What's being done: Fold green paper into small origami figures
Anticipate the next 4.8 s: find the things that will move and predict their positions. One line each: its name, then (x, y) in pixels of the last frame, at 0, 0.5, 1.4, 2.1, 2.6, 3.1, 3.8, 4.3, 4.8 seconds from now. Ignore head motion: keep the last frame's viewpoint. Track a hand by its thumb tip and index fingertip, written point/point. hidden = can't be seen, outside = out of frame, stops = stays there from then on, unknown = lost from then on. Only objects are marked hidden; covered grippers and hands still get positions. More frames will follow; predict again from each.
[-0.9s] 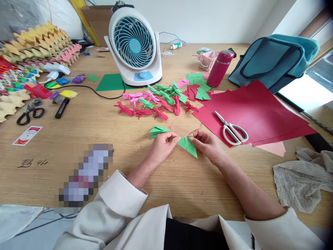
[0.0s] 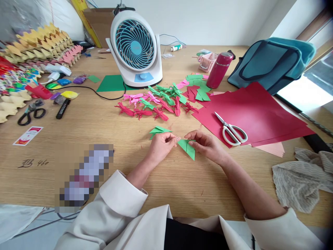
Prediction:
folded green origami paper: (187, 147) (187, 153) (189, 163) (189, 162) stops
left hand: (181, 138)/(176, 145) (181, 140)/(176, 146) (183, 154)/(187, 157) (177, 159)/(188, 157) (188, 163)/(186, 157) (188, 164)/(187, 158) (183, 157)/(182, 156) (180, 152)/(177, 154) (180, 151)/(177, 154)
right hand: (188, 143)/(186, 139) (188, 151)/(187, 149) (193, 155)/(190, 157) (197, 157)/(196, 159) (200, 160)/(194, 162) (194, 162)/(196, 161) (190, 158)/(196, 158) (191, 155)/(198, 158) (191, 154)/(198, 158)

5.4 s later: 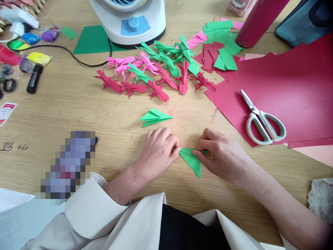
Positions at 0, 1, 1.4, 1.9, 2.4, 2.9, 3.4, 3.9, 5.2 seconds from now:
folded green origami paper: (193, 159) (195, 161) (195, 160) (195, 160) (195, 160) (194, 158) (197, 158) (193, 153) (196, 148)
left hand: (178, 147)/(175, 148) (178, 169)/(191, 159) (177, 170)/(190, 161) (178, 171)/(191, 158) (188, 183)/(191, 157) (197, 195)/(200, 161) (197, 191)/(192, 156) (188, 181)/(187, 156) (191, 152)/(187, 154)
right hand: (196, 150)/(204, 157) (196, 151)/(204, 156) (200, 149)/(208, 155) (199, 149)/(207, 154) (200, 148)/(206, 154) (202, 148)/(208, 153) (209, 168)/(201, 166) (203, 168)/(199, 168) (191, 154)/(198, 155)

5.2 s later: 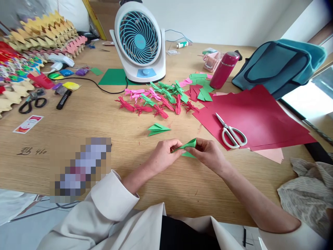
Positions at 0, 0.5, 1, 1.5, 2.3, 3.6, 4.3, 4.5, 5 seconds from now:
folded green origami paper: (188, 147) (188, 147) (187, 148) (188, 154) (189, 155) (186, 150) (185, 153) (183, 155) (179, 161)
left hand: (185, 151)/(182, 153) (187, 151)/(182, 155) (186, 152)/(184, 155) (186, 154)/(179, 158) (187, 156)/(177, 158) (186, 153)/(180, 156) (186, 149)/(182, 152) (186, 148)/(183, 149) (184, 144)/(180, 147)
right hand: (185, 150)/(190, 153) (186, 150)/(192, 152) (188, 151)/(190, 153) (191, 148)/(194, 150) (189, 148)/(194, 151) (187, 150)/(192, 153) (187, 154)/(190, 157) (186, 154)/(191, 158) (184, 161)/(190, 164)

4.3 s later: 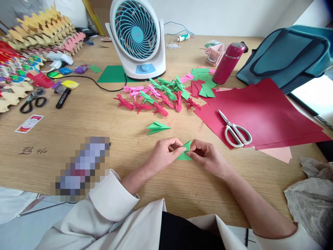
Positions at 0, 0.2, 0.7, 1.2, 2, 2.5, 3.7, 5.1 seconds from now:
folded green origami paper: (185, 153) (183, 155) (178, 161) (190, 141) (191, 140) (203, 128) (202, 133) (202, 133)
folded green origami paper: (158, 127) (158, 127) (158, 127) (158, 127) (158, 127) (158, 127) (183, 149) (180, 168)
left hand: (186, 148)/(182, 152) (186, 147)/(183, 149) (184, 143)/(179, 147) (181, 139)/(178, 139) (180, 140)/(175, 145) (152, 121)/(152, 121) (177, 143)/(181, 137) (170, 160)/(178, 163)
right hand: (187, 153)/(190, 157) (186, 154)/(191, 158) (184, 161)/(190, 164) (192, 141)/(197, 147) (191, 143)/(202, 153) (205, 133)/(213, 144) (188, 148)/(188, 138) (185, 169)/(184, 167)

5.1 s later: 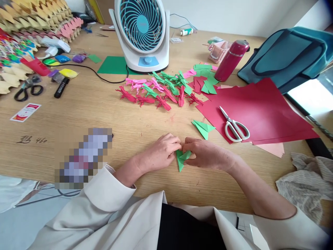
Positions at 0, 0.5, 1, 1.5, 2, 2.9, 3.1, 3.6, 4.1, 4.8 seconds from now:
folded green origami paper: (182, 159) (186, 158) (186, 161) (189, 160) (188, 157) stops
left hand: (172, 152)/(180, 155) (183, 159)/(183, 153) (186, 157)/(183, 154) (187, 156)/(184, 153) (179, 149)/(177, 151) (176, 147)/(174, 149) (175, 146)/(173, 149) (174, 145)/(172, 148) (168, 151)/(176, 148) (174, 157)/(183, 150)
right hand: (187, 161)/(186, 159) (191, 159)/(195, 159) (187, 161)/(189, 158) (189, 158)/(194, 157) (189, 157)/(195, 156) (188, 153)/(196, 156) stops

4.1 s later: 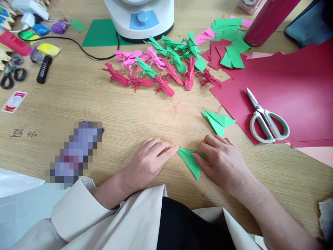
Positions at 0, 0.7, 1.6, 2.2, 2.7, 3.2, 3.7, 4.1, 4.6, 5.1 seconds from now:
folded green origami paper: (191, 160) (193, 161) (194, 162) (195, 162) (199, 157) (204, 138) (203, 141) (203, 145) stops
left hand: (167, 154)/(178, 149) (174, 162)/(186, 153) (180, 168)/(190, 155) (185, 168)/(191, 156) (192, 151)/(188, 152) (198, 145)/(195, 145) (198, 145)/(194, 149) (197, 147)/(188, 152) (195, 146)/(182, 149) (198, 149)/(186, 151)
right hand: (194, 153)/(202, 158) (194, 152)/(202, 158) (197, 151)/(202, 157) (198, 150)/(204, 154) (203, 152)/(204, 151) (201, 145)/(209, 149) (203, 148)/(210, 149) (202, 150)/(210, 151) (223, 136)/(222, 137) (203, 152)/(211, 153)

